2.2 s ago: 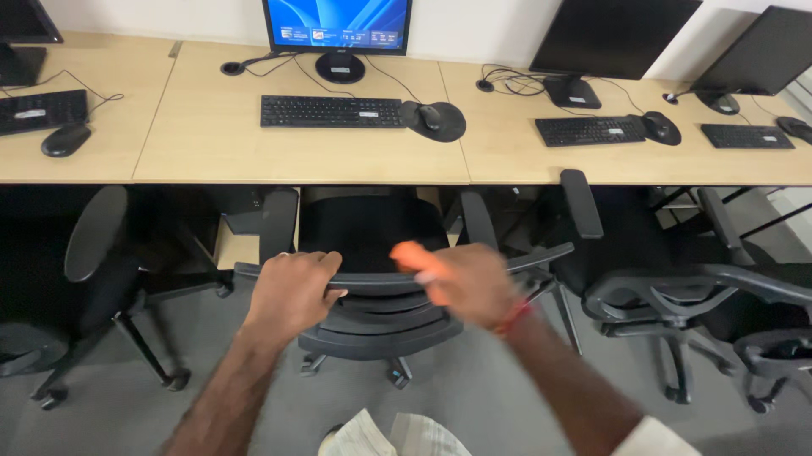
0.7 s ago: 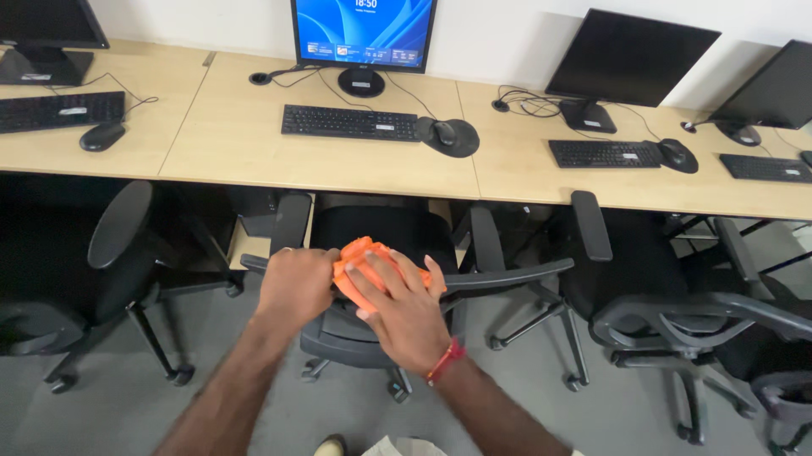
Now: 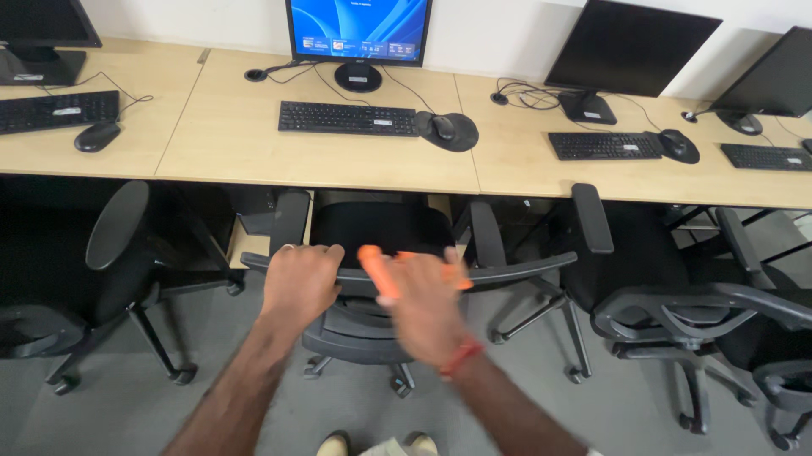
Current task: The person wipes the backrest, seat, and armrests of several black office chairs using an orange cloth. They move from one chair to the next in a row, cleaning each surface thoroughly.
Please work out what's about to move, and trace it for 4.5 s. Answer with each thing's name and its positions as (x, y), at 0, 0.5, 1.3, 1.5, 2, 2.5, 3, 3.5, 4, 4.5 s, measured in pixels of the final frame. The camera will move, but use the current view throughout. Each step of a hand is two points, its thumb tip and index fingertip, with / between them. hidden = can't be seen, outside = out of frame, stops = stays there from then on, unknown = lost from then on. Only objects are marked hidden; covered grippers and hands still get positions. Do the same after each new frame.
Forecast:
orange cloth: (400, 269) (523, 258) (544, 237) (536, 250) (526, 232) (416, 252) (395, 264) (422, 285) (410, 336) (433, 425)
black mesh-back office chair: (381, 279) (381, 279) (381, 279) (381, 279) (389, 274) (381, 272) (375, 284) (370, 289) (330, 329) (357, 394)
left hand: (331, 281)/(329, 267) (332, 287)/(328, 272) (330, 291)/(324, 277) (345, 299)/(327, 282) (367, 278)/(328, 259) (365, 277)/(327, 257) (362, 286)/(327, 268) (349, 310)/(324, 289) (330, 375)/(301, 357) outside/(279, 446)
right hand: (392, 296)/(389, 268) (528, 264)/(526, 261) (556, 257)/(540, 250) (547, 248)/(524, 250) (539, 226)/(520, 231) (380, 249)/(388, 249) (372, 275)/(374, 265) (403, 308)/(425, 293) (392, 366)/(415, 349) (422, 455)/(443, 441)

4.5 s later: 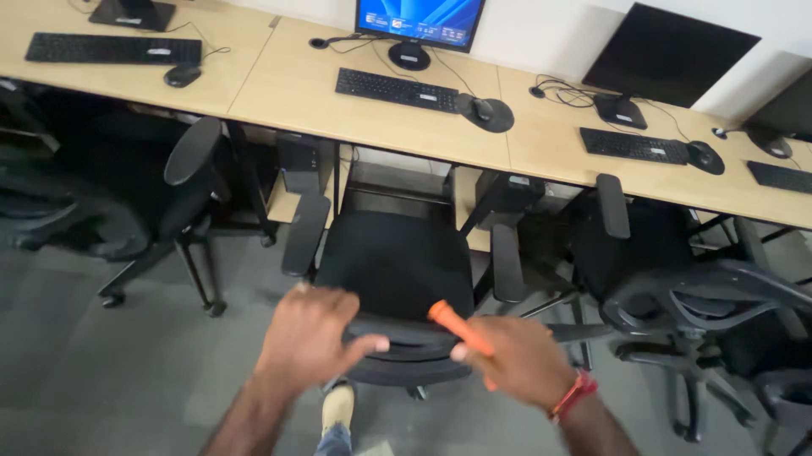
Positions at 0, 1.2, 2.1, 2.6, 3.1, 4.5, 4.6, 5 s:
orange cloth: (464, 332) (458, 445) outside (305, 445) outside outside outside outside
black mesh-back office chair: (400, 307) (378, 386) (386, 421) (384, 425) (380, 433) (364, 440) (374, 441) (398, 454)
left hand: (388, 347)/(342, 324) (341, 393)/(313, 399) (352, 363)/(340, 366) (309, 322)/(330, 337) (342, 363)/(344, 370) (340, 414)/(331, 405) (340, 415)/(331, 406) (347, 422)/(337, 415)
right hand: (454, 351)/(470, 348) outside/(422, 416) outside/(381, 445) outside outside outside outside outside

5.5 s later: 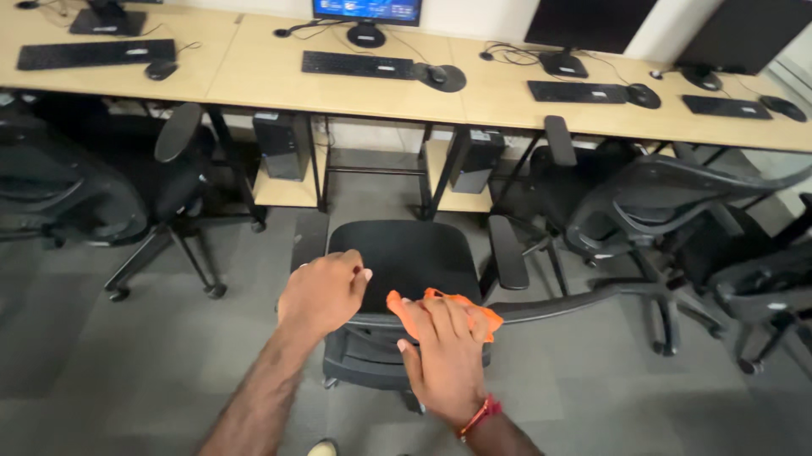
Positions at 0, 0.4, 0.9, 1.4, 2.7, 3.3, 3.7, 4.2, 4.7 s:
orange cloth: (441, 312) (511, 307) (393, 323) (437, 311) (388, 299) (353, 302) (418, 296) (407, 306) (532, 291)
black mesh-back office chair: (406, 307) (382, 305) (369, 304) (366, 310) (379, 299) (386, 301) stops
left hand: (365, 270)/(355, 272) (368, 277)/(357, 280) (373, 280)/(364, 283) (375, 279)/(364, 283) (319, 260)/(337, 271) (326, 265)/(344, 281) (317, 261)/(334, 279) (377, 275)/(369, 280) (391, 282)/(373, 288)
right hand: (413, 341)/(405, 301) (485, 331)/(499, 290) (412, 346)/(400, 307) (454, 330)/(437, 301) (390, 319)/(387, 301) (349, 324)/(360, 303) (407, 303)/(402, 298) (415, 327)/(418, 305) (533, 298)/(537, 291)

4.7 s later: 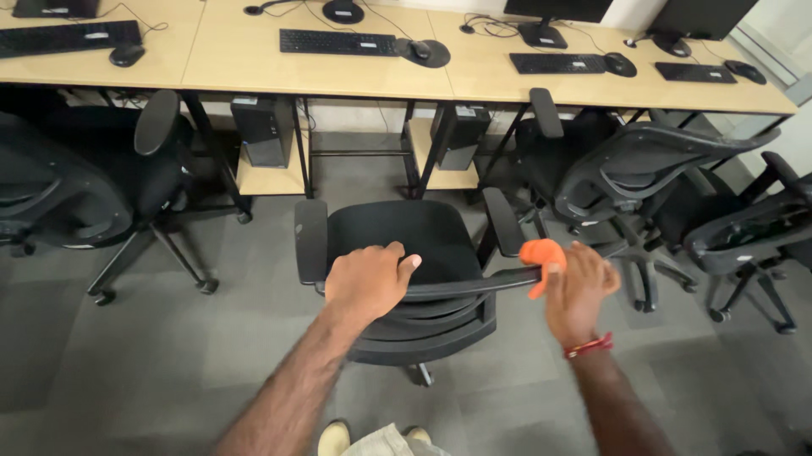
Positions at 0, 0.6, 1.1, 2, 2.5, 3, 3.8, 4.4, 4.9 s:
orange cloth: (544, 261) (565, 266) (445, 285) (548, 266) (444, 295) (564, 267) (605, 259) (473, 282) (443, 295)
black mesh-back office chair: (406, 284) (411, 286) (407, 285) (406, 281) (407, 290) (413, 283) (433, 280) (412, 282) (419, 284)
left hand: (414, 260)/(394, 268) (409, 263)/(396, 266) (405, 264)/(397, 267) (405, 263)/(395, 267) (404, 266)/(397, 270) (409, 256)/(402, 259) (404, 254)/(399, 256) (444, 296)/(422, 287) (445, 298)/(430, 250)
right hand: (546, 268)/(548, 261) (565, 266)/(546, 265) (452, 309)/(450, 294) (552, 269)/(536, 268) (412, 312)/(414, 283) (550, 287)/(551, 260) (593, 286)/(614, 252) (444, 336)/(476, 285) (553, 254)/(546, 259)

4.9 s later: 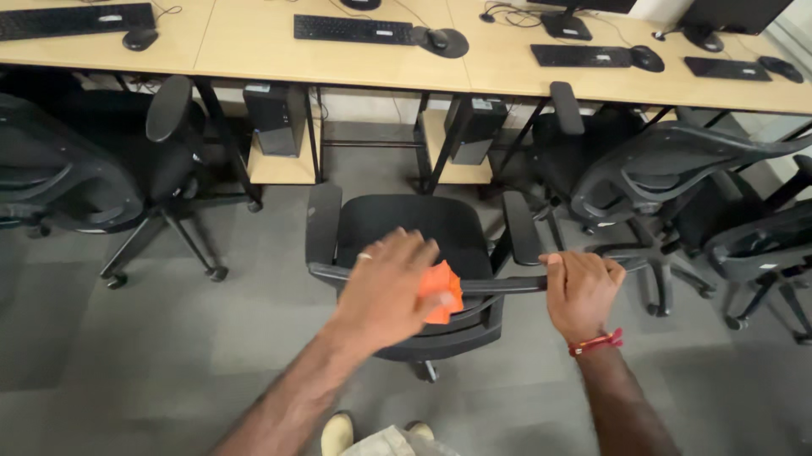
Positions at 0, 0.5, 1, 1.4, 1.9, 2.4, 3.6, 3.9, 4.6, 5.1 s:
orange cloth: (438, 291) (404, 281) (497, 292) (408, 287) (513, 293) (376, 293) (386, 311) (507, 308) (392, 293) (413, 283)
left hand: (440, 295)/(427, 245) (430, 269)/(415, 282) (498, 312)/(480, 299) (419, 311)/(392, 289) (513, 320)/(507, 289) (375, 317)/(369, 292) (427, 299)/(410, 311) (549, 291)/(529, 320) (425, 305)/(384, 305) (394, 297)/(389, 280)
right hand: (555, 256)/(547, 261) (554, 261)/(547, 276) (562, 260)/(555, 275) (561, 261)/(557, 277) (566, 260)/(558, 276) (565, 262)/(558, 277) (562, 265)/(560, 278) (560, 268)/(558, 276) (568, 253)/(563, 266) (531, 255)/(523, 264)

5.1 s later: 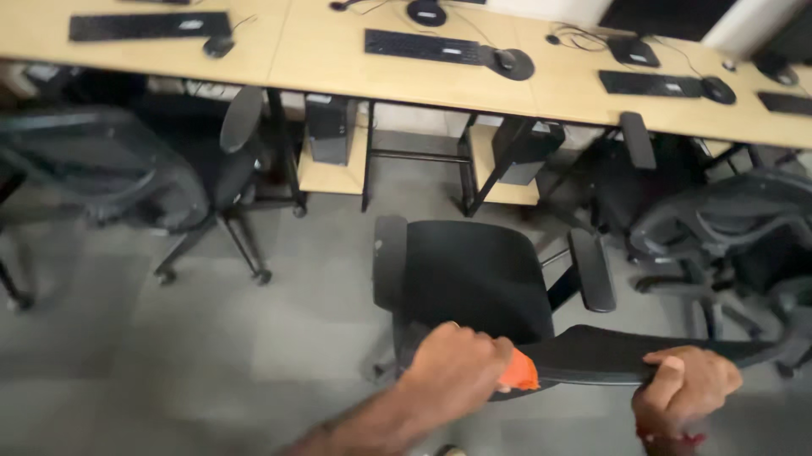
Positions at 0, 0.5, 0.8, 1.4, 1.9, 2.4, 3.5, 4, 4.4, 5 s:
orange cloth: (515, 370) (504, 316) (499, 232) (487, 150) (453, 135) (167, 373) (54, 74) outside outside outside
black mesh-back office chair: (476, 319) (481, 306) (473, 248) (480, 205) (474, 213) (506, 214) stops
left hand: (490, 383)/(487, 363) (480, 320)/(481, 306) (498, 245)/(489, 226) (486, 169)/(480, 147) (448, 154)/(460, 133) (135, 370)/(165, 344) outside outside outside outside
right hand: (665, 359)/(648, 364) (658, 306)/(646, 316) (633, 215)/(628, 225) (609, 147)/(610, 153) (605, 156)/(607, 158) (508, 210)/(508, 207) (62, 90)/(51, 66) outside outside outside

